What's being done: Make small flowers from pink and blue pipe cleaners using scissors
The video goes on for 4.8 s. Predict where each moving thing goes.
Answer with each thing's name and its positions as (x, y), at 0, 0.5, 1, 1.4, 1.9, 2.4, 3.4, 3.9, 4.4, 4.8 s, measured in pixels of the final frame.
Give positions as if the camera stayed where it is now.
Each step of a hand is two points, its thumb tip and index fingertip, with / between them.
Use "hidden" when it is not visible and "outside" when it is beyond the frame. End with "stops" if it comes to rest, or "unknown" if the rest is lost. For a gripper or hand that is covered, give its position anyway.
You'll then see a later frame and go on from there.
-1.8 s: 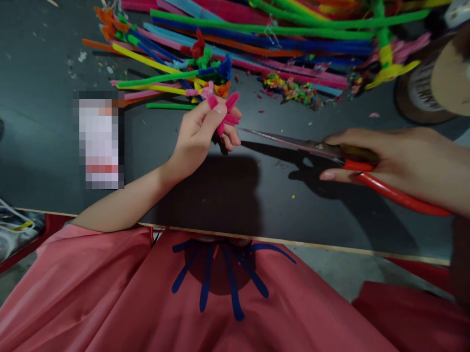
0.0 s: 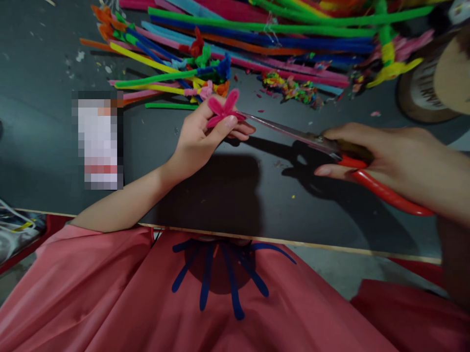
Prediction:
pink pipe cleaner flower: (224, 112) (218, 106) (219, 106) (219, 107) (219, 108) (215, 103) (216, 101) (219, 109) (235, 121) (239, 135)
scissors with red and yellow handles: (330, 148) (326, 146) (321, 151) (324, 152) (339, 139) (332, 127) (308, 136) (315, 129) (323, 132) (323, 132)
left hand: (236, 115)/(236, 115) (230, 108)/(230, 108) (228, 106)/(234, 109) (229, 106)/(232, 108) (229, 107)/(234, 111) (225, 102)/(232, 102) (226, 101)/(233, 103) (218, 111)/(224, 107) (231, 112)/(252, 99) (231, 121)/(256, 106)
right hand: (315, 174)/(312, 148) (309, 179)/(319, 149) (301, 181)/(310, 154) (308, 178)/(310, 153) (325, 166)/(324, 139) (315, 159)/(342, 125) (296, 161)/(321, 137) (311, 156)/(321, 123) (317, 136)/(311, 120) (243, 134)/(243, 142)

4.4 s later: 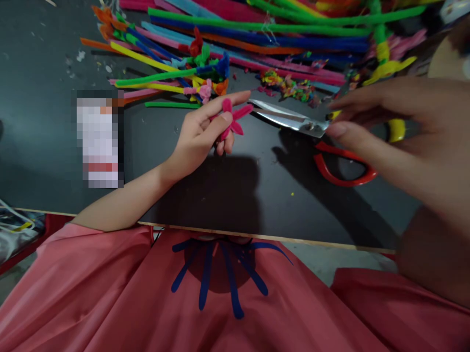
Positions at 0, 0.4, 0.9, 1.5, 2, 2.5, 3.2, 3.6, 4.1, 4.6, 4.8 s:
pink pipe cleaner flower: (234, 118) (238, 133) (244, 131) (244, 129) (243, 126) (237, 129) (238, 125) (243, 131) (241, 131) (235, 122) (233, 124)
left hand: (230, 109)/(250, 97) (230, 119)/(254, 103) (229, 107)/(229, 130) (232, 121)/(226, 140) (246, 130)/(242, 125) (238, 123)/(226, 132) (243, 123)/(235, 127) (244, 129)/(239, 135) (243, 126)/(234, 132) (243, 125)/(241, 129) (243, 125)/(236, 133)
right hand: (315, 132)/(309, 117) (242, 131)/(242, 140) (239, 127)/(245, 142) (245, 122)/(248, 132) (250, 122)/(250, 125) (242, 129)/(250, 134) (246, 128)/(250, 133) (250, 121)/(252, 134) (251, 119)/(251, 131) (247, 124)/(249, 132) (242, 127)/(249, 135)

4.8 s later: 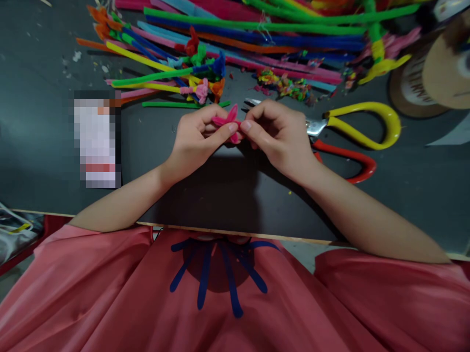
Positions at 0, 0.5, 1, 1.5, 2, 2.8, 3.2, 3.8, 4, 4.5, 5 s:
pink pipe cleaner flower: (230, 123) (222, 114) (218, 116) (218, 119) (220, 121) (220, 120) (219, 117) (220, 118) (220, 118) (222, 122) (224, 124)
scissors with red and yellow handles: (315, 126) (315, 126) (308, 130) (333, 140) (317, 152) (327, 140) (325, 125) (331, 151) (327, 153) stops
left hand: (240, 124)/(233, 132) (234, 113)/(229, 117) (230, 116)/(236, 114) (236, 120)/(234, 120) (236, 124)/(233, 128) (235, 122)/(236, 127) (235, 120)/(234, 123) (236, 119)/(235, 124) (236, 120)/(235, 125) (237, 125)/(237, 131) (239, 128)/(237, 134)
right hand: (238, 126)/(246, 134) (300, 125)/(293, 107) (324, 159)/(317, 120) (313, 173)/(321, 134) (303, 183)/(308, 148) (313, 165)/(316, 139) (312, 151)/(333, 124) (320, 174)/(313, 153) (317, 176)/(312, 155) (318, 176)/(310, 155) (317, 177)/(308, 156)

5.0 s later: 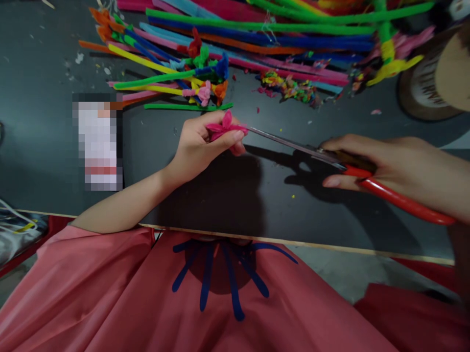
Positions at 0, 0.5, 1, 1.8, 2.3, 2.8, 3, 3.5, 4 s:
pink pipe cleaner flower: (226, 127) (222, 118) (222, 115) (225, 116) (228, 120) (228, 120) (228, 120) (227, 117) (220, 107)
scissors with red and yellow handles: (333, 160) (333, 128) (315, 140) (331, 153) (331, 156) (330, 155) (328, 154) (337, 154) (324, 148)
left hand: (242, 131)/(240, 137) (233, 114)/(239, 120) (230, 107)/(240, 118) (230, 110)/(237, 124) (236, 114)/(238, 126) (235, 115)/(239, 127) (235, 116)/(239, 128) (231, 108)/(237, 124) (216, 98)/(236, 113)
right hand: (322, 182)/(312, 159) (321, 156)/(347, 123) (305, 164)/(327, 132) (326, 179)/(319, 154) (322, 181)/(314, 157) (324, 179)/(311, 156) (324, 179)/(310, 156) (332, 184)/(321, 151) (322, 170)/(329, 143)

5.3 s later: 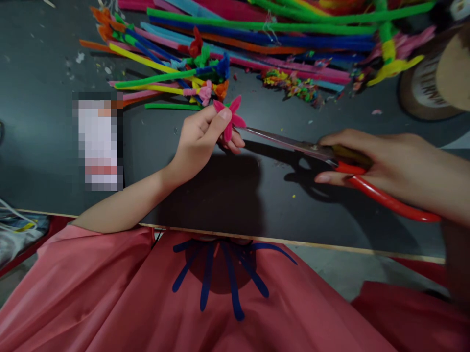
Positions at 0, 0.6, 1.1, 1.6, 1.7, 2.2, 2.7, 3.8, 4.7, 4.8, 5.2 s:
pink pipe cleaner flower: (231, 117) (231, 118) (227, 112) (228, 112) (226, 112) (223, 110) (227, 110) (229, 110) (233, 113) (233, 113) (232, 117)
scissors with red and yellow handles: (325, 154) (324, 156) (341, 119) (345, 120) (320, 135) (321, 123) (331, 124) stops
left hand: (230, 106)/(235, 132) (229, 106)/(236, 131) (223, 104)/(236, 122) (227, 102)/(239, 121) (225, 102)/(237, 120) (196, 89)/(238, 118) (204, 100)/(240, 105) (229, 107)/(227, 112) (231, 108)/(235, 117) (231, 108)/(235, 119) (230, 106)/(231, 127)
right hand: (318, 181)/(313, 156) (319, 181)/(310, 155) (324, 148)/(356, 112) (320, 153)/(352, 118) (312, 160)/(336, 128) (311, 152)/(330, 114) (287, 124)/(286, 130) (252, 110)/(254, 120) (246, 118)/(245, 116) (245, 119)/(245, 119) (244, 123)/(243, 124)

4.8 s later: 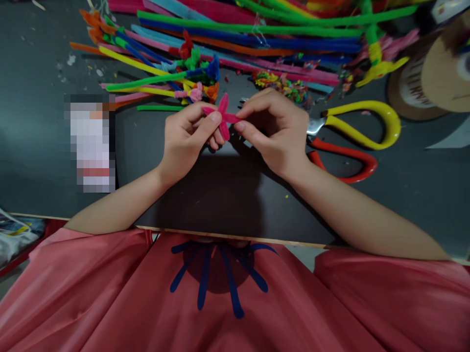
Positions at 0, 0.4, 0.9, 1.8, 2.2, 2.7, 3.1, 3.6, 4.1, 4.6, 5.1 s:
pink pipe cleaner flower: (222, 115) (222, 119) (219, 113) (227, 113) (230, 128) (232, 129) (231, 127) (229, 129) (228, 129) (229, 129) (232, 131)
left hand: (220, 110)/(225, 121) (219, 108)/(221, 129) (216, 109)/(224, 113) (227, 122)/(223, 119) (235, 129)/(220, 141) (234, 132)/(224, 145) (233, 128)/(222, 140) (226, 132)/(219, 144) (228, 130)/(214, 142) (228, 129)/(220, 142) (228, 133)/(224, 145)
right hand: (234, 121)/(235, 121) (233, 125)/(233, 125) (240, 116)/(235, 114) (245, 115)/(246, 126) (245, 112)/(248, 124) (243, 113)/(245, 127) (245, 116)/(244, 116) (241, 132)/(231, 134) (230, 154)/(218, 153) (260, 105)/(252, 109) (245, 115)/(240, 121)

